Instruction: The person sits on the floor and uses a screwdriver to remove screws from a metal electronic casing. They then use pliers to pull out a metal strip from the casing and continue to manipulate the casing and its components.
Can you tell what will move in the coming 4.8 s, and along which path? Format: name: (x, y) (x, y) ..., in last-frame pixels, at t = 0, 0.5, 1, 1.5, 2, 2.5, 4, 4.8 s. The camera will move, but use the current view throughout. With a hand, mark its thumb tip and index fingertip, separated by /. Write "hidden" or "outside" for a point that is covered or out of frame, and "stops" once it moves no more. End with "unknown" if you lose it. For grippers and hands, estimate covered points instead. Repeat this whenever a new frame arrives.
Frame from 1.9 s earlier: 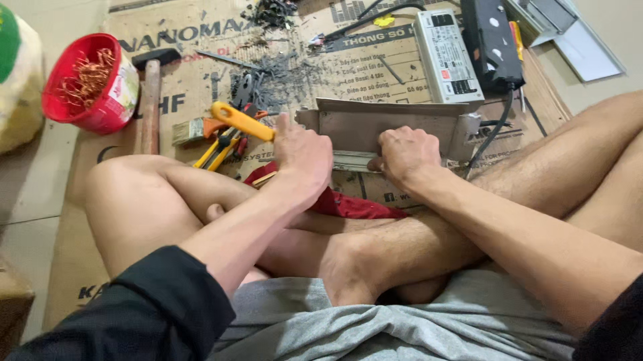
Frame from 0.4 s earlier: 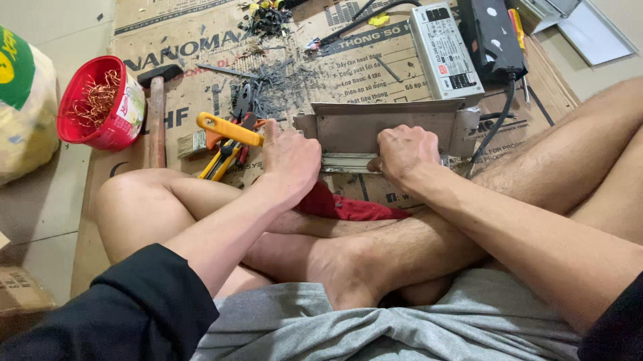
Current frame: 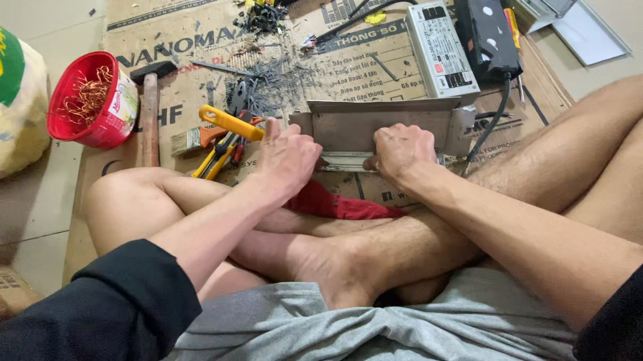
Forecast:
gray metal casing: (382, 130) (384, 130) (386, 128) (377, 127) (381, 123) (388, 111) (417, 85) (415, 91)
yellow utility knife: (244, 128) (235, 142) (215, 161) (169, 171) (204, 169) stops
orange-handled paintbrush: (206, 135) (206, 135) (206, 135) (206, 135) (206, 134) (207, 122) (298, 133) (290, 133)
left hand: (306, 153)/(311, 161) (301, 159)/(306, 162) (298, 149)/(292, 153) (257, 137)/(256, 141) (271, 138)/(250, 131) (249, 132)/(237, 128) (277, 129)/(287, 125) (231, 122)/(260, 132)
right hand: (373, 163)/(386, 154) (369, 164)/(386, 153) (373, 159)/(387, 151) (356, 154)/(362, 179) (366, 144)/(348, 161) (362, 141)/(360, 144) (377, 126)/(376, 130) (374, 131)/(377, 137)

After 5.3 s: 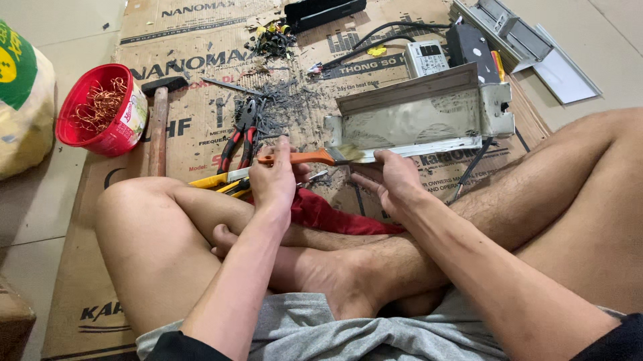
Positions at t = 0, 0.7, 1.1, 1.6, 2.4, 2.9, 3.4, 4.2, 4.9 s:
gray metal casing: (414, 116) (407, 123) (373, 137) (371, 137) (389, 126) (391, 131) (369, 135) (380, 166) (385, 167)
orange-handled paintbrush: (316, 156) (265, 121) (263, 131) stops
amber-handled screwdriver: (304, 182) (304, 182) (295, 185) (296, 181) (287, 161) (302, 154) (301, 161) (301, 186) (296, 191)
left hand: (286, 137)/(296, 152) (268, 139)/(265, 128) (298, 190)/(288, 187) (295, 185)/(293, 183) (292, 161)/(287, 164) (315, 164)/(308, 171) (320, 161)/(317, 167) (309, 186)/(314, 182) (311, 201)/(314, 205)
right hand: (375, 151)/(374, 157) (376, 153)/(368, 158) (368, 160)/(364, 168) (368, 159)/(368, 167) (369, 156)/(362, 165) (368, 157)/(364, 166) (344, 172)/(346, 182) (342, 169)/(371, 126) (346, 199)/(353, 150)

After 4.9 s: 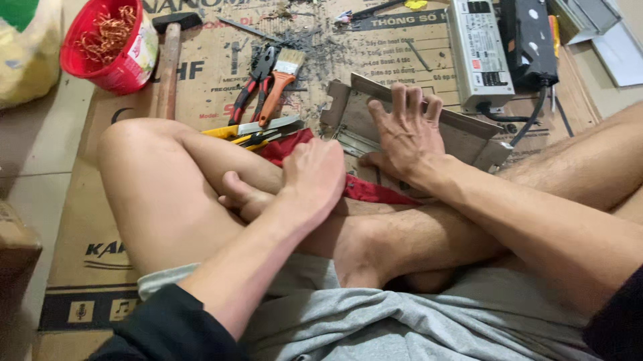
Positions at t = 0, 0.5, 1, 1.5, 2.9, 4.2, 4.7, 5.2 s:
amber-handled screwdriver: (325, 139) (322, 141) (323, 144) (328, 145) (334, 135) (334, 132) (336, 133) (319, 137)
left hand: (328, 160)/(330, 166) (324, 155)/(329, 160) (323, 161)/(325, 161) (326, 161)/(328, 165) (328, 154)/(329, 152) (327, 153)/(322, 155) (334, 141)/(330, 147) (319, 130)/(319, 138)

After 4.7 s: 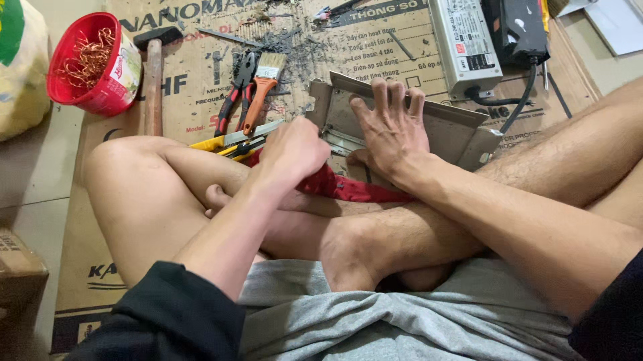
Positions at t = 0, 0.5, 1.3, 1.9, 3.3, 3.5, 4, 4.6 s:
gray metal casing: (404, 125) (402, 125) (402, 122) (403, 123) (405, 122) (404, 122) (398, 126) (404, 98)
amber-handled screwdriver: (320, 135) (296, 139) (303, 131) (298, 134) (311, 134) (307, 135) (281, 127) (280, 118)
left hand: (317, 144)/(316, 150) (304, 134)/(305, 141) (311, 141)/(320, 139) (308, 144)/(317, 151) (314, 149)/(324, 153) (315, 152)/(324, 156) (300, 136)/(307, 138) (260, 112)/(256, 111)
right hand: (356, 160)/(359, 106) (354, 163)/(360, 105) (354, 162)/(362, 107) (355, 163)/(361, 108) (357, 160)/(365, 105) (358, 159)/(363, 105) (410, 122)/(423, 99) (425, 105)/(433, 82)

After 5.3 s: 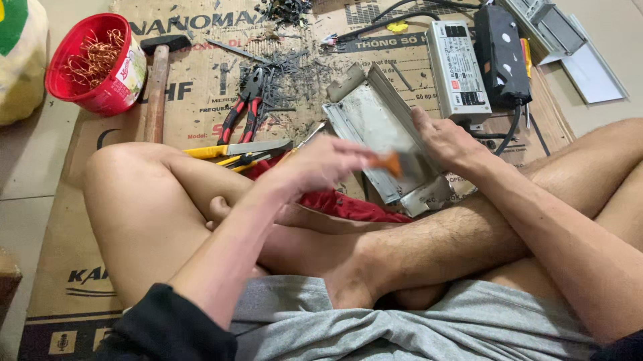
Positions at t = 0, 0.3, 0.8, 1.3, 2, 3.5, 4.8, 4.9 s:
gray metal casing: (387, 138) (389, 141) (383, 133) (404, 134) (432, 131) (435, 141) stops
orange-handled paintbrush: (384, 162) (355, 119) (305, 111) (270, 114) stops
amber-handled screwdriver: (306, 139) (306, 139) (306, 139) (306, 139) (319, 158) (349, 189) (366, 187) (366, 185)
left hand: (365, 165)/(374, 160) (347, 128)/(364, 124) (305, 138)/(315, 131) (304, 159)/(303, 129) (312, 174)/(314, 167) (340, 188)/(350, 183) (348, 184)/(347, 188) (347, 184)/(349, 185)
right hand: (412, 112)/(414, 129) (413, 97)/(417, 133) (406, 139)/(419, 134) (444, 133)/(442, 125) (401, 132)/(405, 99) (376, 168)/(385, 160) stops

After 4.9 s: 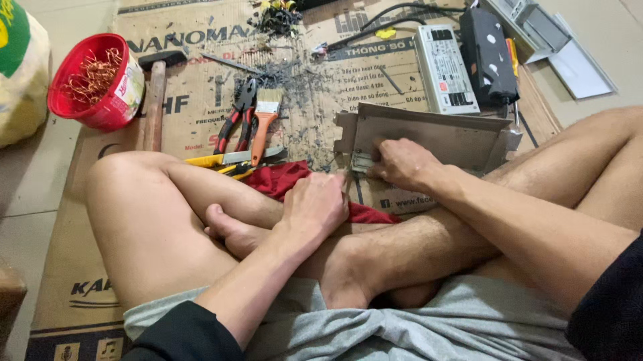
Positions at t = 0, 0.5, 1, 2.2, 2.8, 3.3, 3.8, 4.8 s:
amber-handled screwdriver: (346, 183) (346, 178) (349, 174) (352, 171) (351, 168) (353, 163) (363, 161) (363, 161)
left hand: (340, 186)/(343, 187) (344, 178)/(346, 179) (344, 177)/(347, 186) (354, 186)/(357, 178) (358, 187)/(356, 176) (354, 182)/(354, 183) (365, 176)/(366, 185) (364, 180)/(350, 178)

